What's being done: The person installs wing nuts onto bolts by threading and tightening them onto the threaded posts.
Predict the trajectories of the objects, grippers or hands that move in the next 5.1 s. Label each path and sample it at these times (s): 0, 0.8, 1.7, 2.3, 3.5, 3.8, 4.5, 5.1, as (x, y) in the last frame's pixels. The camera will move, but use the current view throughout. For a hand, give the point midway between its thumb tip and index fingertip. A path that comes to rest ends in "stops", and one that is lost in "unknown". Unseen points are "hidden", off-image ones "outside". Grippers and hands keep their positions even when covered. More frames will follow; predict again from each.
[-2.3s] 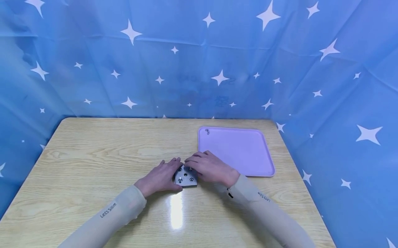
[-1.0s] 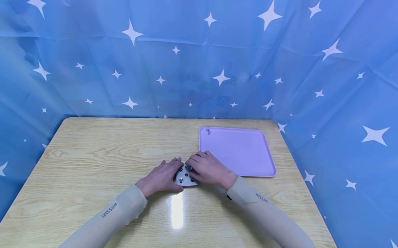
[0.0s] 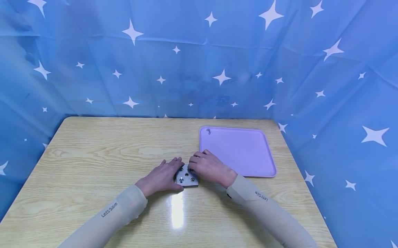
small metal wing nut: hidden hidden hidden hidden (188, 164) (179, 165) (178, 167) (172, 169)
right hand: (195, 170) (197, 167) (197, 167) (196, 165) (203, 174) (198, 167) (192, 180) (190, 173)

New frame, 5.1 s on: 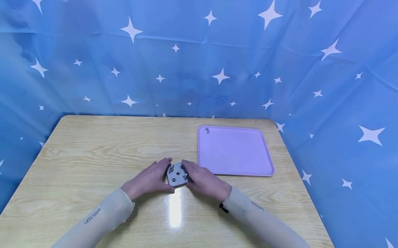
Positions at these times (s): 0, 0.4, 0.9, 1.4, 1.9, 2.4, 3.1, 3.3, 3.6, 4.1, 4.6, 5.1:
small metal wing nut: (207, 130) (207, 130) (207, 130) (207, 130) (207, 129) (208, 132) (206, 145) (201, 150) (191, 163) (186, 171) stops
right hand: (188, 172) (188, 172) (210, 139) (211, 129) (211, 130) (212, 133) (210, 144) (204, 151) (195, 164) (189, 173) (191, 175) (193, 174)

